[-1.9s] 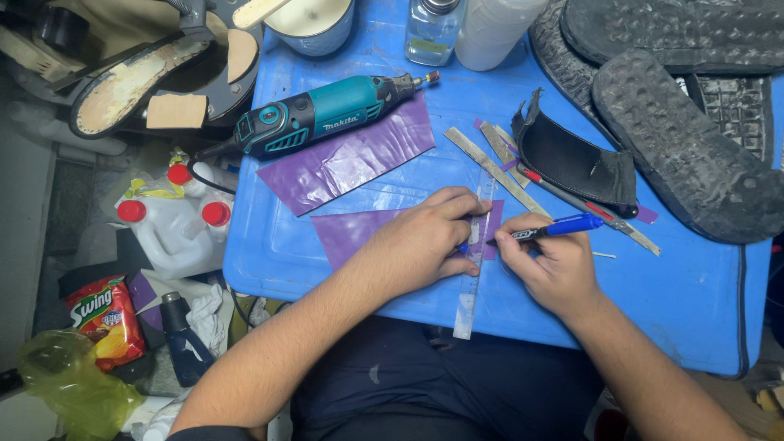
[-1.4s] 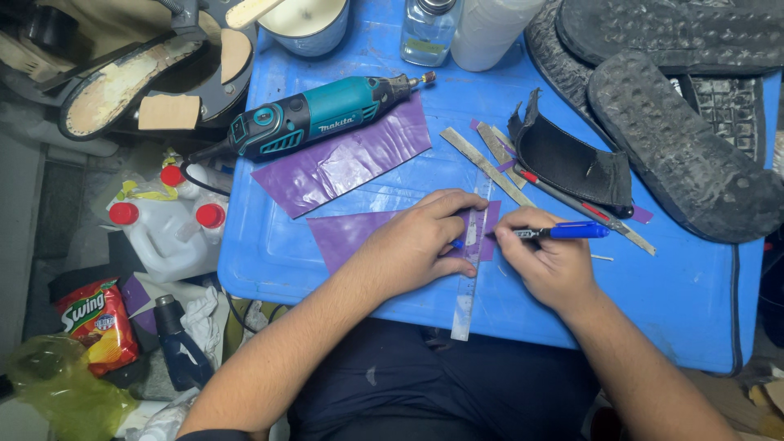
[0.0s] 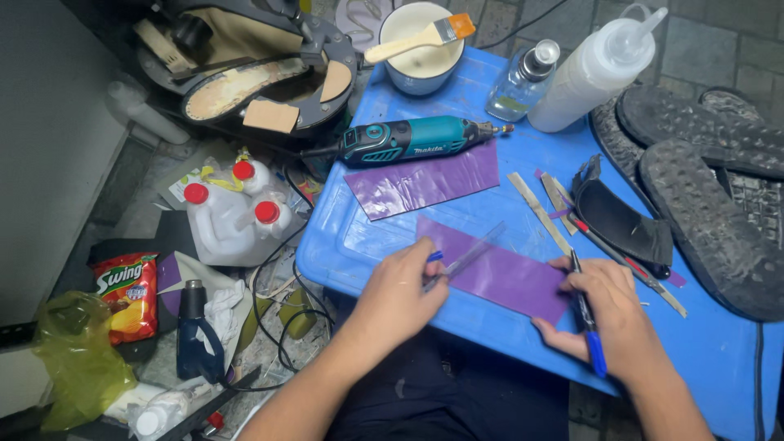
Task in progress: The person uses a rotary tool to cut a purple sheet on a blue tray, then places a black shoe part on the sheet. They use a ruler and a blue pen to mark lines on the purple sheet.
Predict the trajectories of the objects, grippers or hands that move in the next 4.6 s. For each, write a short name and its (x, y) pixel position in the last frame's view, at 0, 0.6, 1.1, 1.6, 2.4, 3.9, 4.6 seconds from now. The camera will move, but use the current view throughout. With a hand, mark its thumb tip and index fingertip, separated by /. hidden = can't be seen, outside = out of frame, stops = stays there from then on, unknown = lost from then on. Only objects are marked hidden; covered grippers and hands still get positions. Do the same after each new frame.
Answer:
purple trapezoid sheet: (494, 272) (561, 289) (571, 291) stops
thin metal ruler: (458, 265) (449, 235) (442, 229) (433, 226) stops
blue and black marker pen: (587, 315) (590, 305) (585, 274) (580, 278) (578, 279) (574, 273) (569, 272)
small blue pen cap: (435, 256) (463, 241) (457, 235) (453, 239) (456, 230) (457, 253) (453, 248)
left hand: (442, 276)/(428, 266) (466, 254)/(454, 243) (463, 247)/(465, 232) (457, 247)/(439, 244) (453, 233)/(461, 220) (474, 250)/(452, 248) (473, 248)/(442, 250)
right hand: (543, 323)/(568, 285) (548, 289)/(566, 270) (557, 255)/(537, 230) (539, 261)/(538, 243) (532, 261)/(529, 250) (526, 263)/(525, 252) (520, 265)/(521, 253)

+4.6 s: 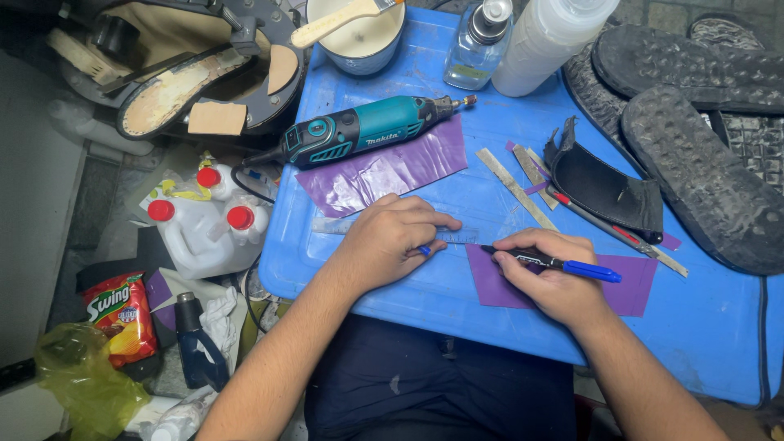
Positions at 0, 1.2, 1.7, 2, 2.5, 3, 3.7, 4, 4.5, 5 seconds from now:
purple trapezoid sheet: (559, 281) (559, 281) (559, 281) (559, 281) (557, 268) (558, 261) stops
thin metal ruler: (396, 230) (395, 231) (395, 231) (394, 230) (401, 260) (406, 250) stops
blue and black marker pen: (551, 262) (545, 263) (544, 260) (545, 260) (563, 245) (567, 289) (555, 290) stops
small blue pen cap: (424, 250) (423, 250) (423, 250) (422, 250) (433, 285) (432, 274) stops
left hand: (446, 247)/(412, 253) (445, 248)/(436, 242) (444, 247)/(418, 251) (443, 248)/(412, 255) (452, 276)/(426, 276) stops
right hand: (499, 259)/(499, 245) (494, 258)/(493, 246) (494, 258)/(493, 247) (495, 257)/(494, 245) (514, 229)/(514, 220) (515, 284)/(513, 273) (504, 286)/(504, 275) stops

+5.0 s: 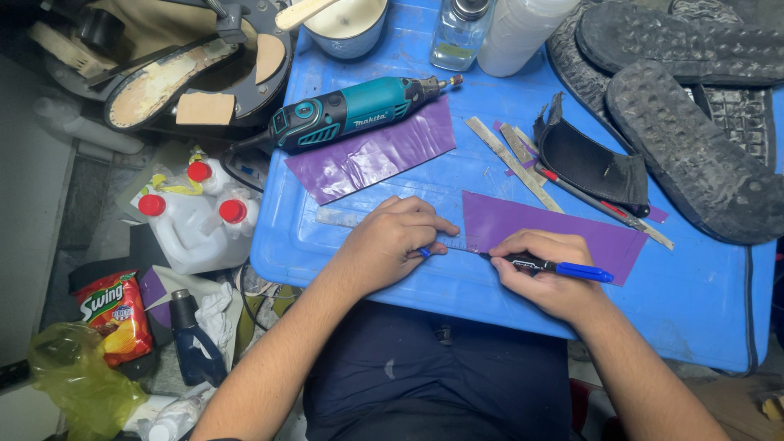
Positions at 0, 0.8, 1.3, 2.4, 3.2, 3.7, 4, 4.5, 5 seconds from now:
thin metal ruler: (399, 230) (417, 216) (471, 237) (475, 221) stops
blue and black marker pen: (546, 266) (577, 256) (563, 248) (551, 236) (551, 239) (542, 246) (537, 247) (537, 246) (548, 206)
small blue pen cap: (425, 251) (414, 212) (449, 216) (453, 210) stops
left hand: (448, 252)/(422, 255) (439, 209)/(419, 212) (474, 238)/(439, 222) (471, 252)/(437, 223) stops
right hand: (495, 264)/(494, 255) (528, 241)/(520, 226) (515, 245)/(519, 212) (503, 239)/(514, 197) (504, 240)/(513, 198) (494, 251)/(507, 207) (488, 255)/(503, 207) (496, 252)/(503, 206) (512, 202)/(502, 181)

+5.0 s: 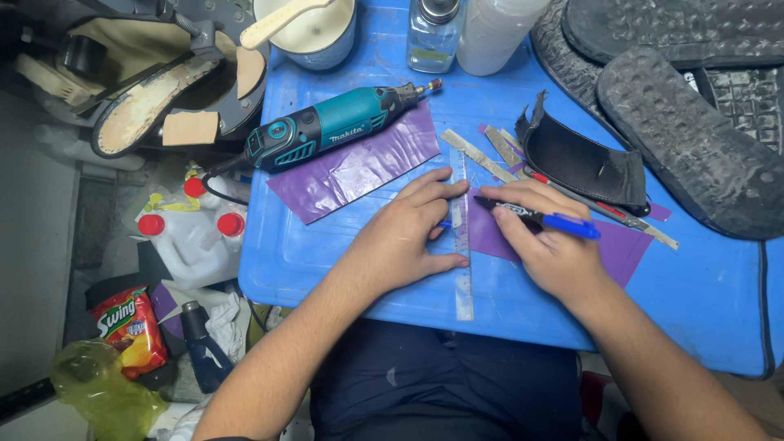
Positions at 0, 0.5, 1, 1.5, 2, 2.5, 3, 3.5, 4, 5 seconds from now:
blue and black marker pen: (537, 217) (524, 206) (520, 209) (521, 209) (517, 221) (520, 205) (519, 197) (518, 190) (518, 222) (524, 226)
right hand: (500, 214)/(488, 192) (487, 204)/(485, 186) (486, 205)/(484, 186) (486, 205)/(484, 186) (484, 214)/(481, 196) (486, 206)/(484, 193) (483, 200)/(483, 196) (482, 196)/(481, 197) (482, 230)/(483, 232) (486, 240)/(484, 241)

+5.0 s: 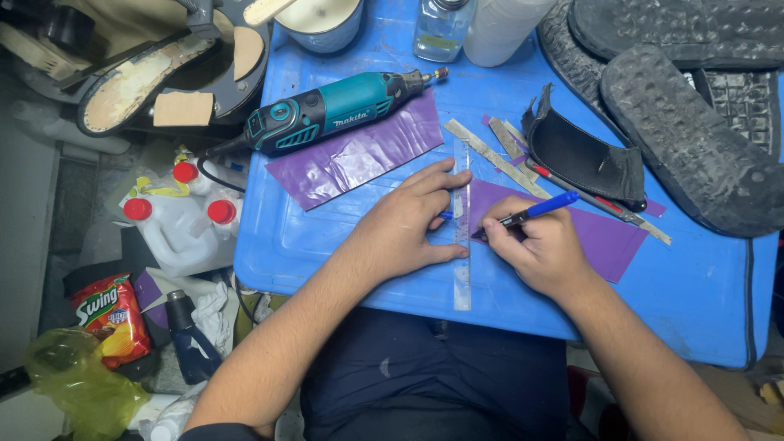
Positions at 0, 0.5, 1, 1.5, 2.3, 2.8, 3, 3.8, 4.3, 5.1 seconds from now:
purple trapezoid sheet: (549, 230) (549, 230) (549, 230) (545, 238) (601, 166) (621, 173) stops
purple trapezoid sheet: (358, 152) (358, 152) (358, 152) (364, 147) (428, 238) (470, 264) (436, 254) (409, 247) stops
thin metal ruler: (462, 224) (463, 226) (455, 228) (394, 243) (389, 241) (385, 240) (361, 226) (443, 224) (411, 221) (413, 206)
blue and black marker pen: (526, 216) (524, 215) (532, 193) (568, 245) (686, 160) (520, 292) (494, 261) (540, 259) (577, 243) (556, 212)
small blue pen cap: (446, 214) (448, 216) (437, 215) (328, 182) (391, 265) (392, 242) (347, 224) (452, 235) (443, 205) (447, 222)
long beige scrap strip: (500, 162) (500, 162) (500, 162) (500, 162) (500, 162) (500, 162) (500, 162) (502, 215) (535, 200) (508, 169)
left hand: (459, 257)/(430, 232) (460, 257)/(432, 232) (451, 259)/(419, 230) (354, 200)/(324, 190) (435, 300)/(387, 264) (390, 254)/(381, 236) (358, 235)/(345, 229) (451, 255)/(442, 233) (441, 215)/(449, 202) (463, 217)/(449, 217)
right hand: (488, 228)/(485, 230) (485, 226)/(485, 228) (493, 182)/(488, 171) (519, 253)/(558, 235) (646, 144)/(677, 150) (498, 293)/(502, 278) (465, 285)/(479, 254) (486, 278)/(529, 252) (535, 239)/(565, 233) (509, 197)/(534, 195)

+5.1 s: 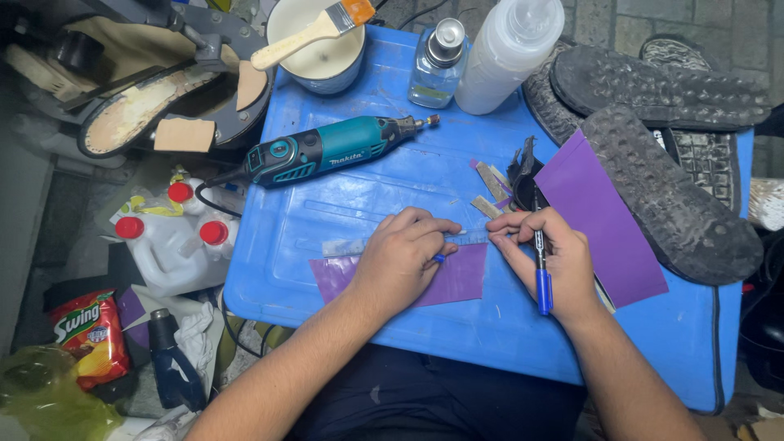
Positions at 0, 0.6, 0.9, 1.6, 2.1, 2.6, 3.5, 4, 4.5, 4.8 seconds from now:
thin metal ruler: (407, 241) (411, 240) (411, 240) (409, 241) (410, 241) (411, 241) (411, 241) (411, 241) (409, 238) (404, 281)
blue and black marker pen: (540, 254) (544, 250) (543, 249) (573, 253) (551, 256) (550, 256) (552, 255) (550, 255) (555, 256) (619, 282)
small blue pen cap: (439, 258) (442, 255) (443, 258) (443, 260) (443, 259) (443, 258) (444, 257) (444, 255) (443, 254) (442, 298)
left hand: (454, 255)/(441, 254) (459, 249)/(447, 248) (460, 249)/(448, 248) (458, 250)/(445, 252) (460, 250)/(447, 250) (461, 249)/(448, 249) (461, 249)/(445, 251) (461, 247)/(444, 249) (461, 240)/(451, 241) (459, 280)/(449, 283)
right hand: (497, 237)/(520, 237) (501, 234)/(522, 233) (502, 235)/(520, 232) (538, 236)/(517, 219) (504, 252)/(507, 240) (503, 250)/(505, 239) (505, 249)/(504, 241) (504, 249)/(504, 241) (510, 248)/(512, 242) (562, 262)/(562, 252)

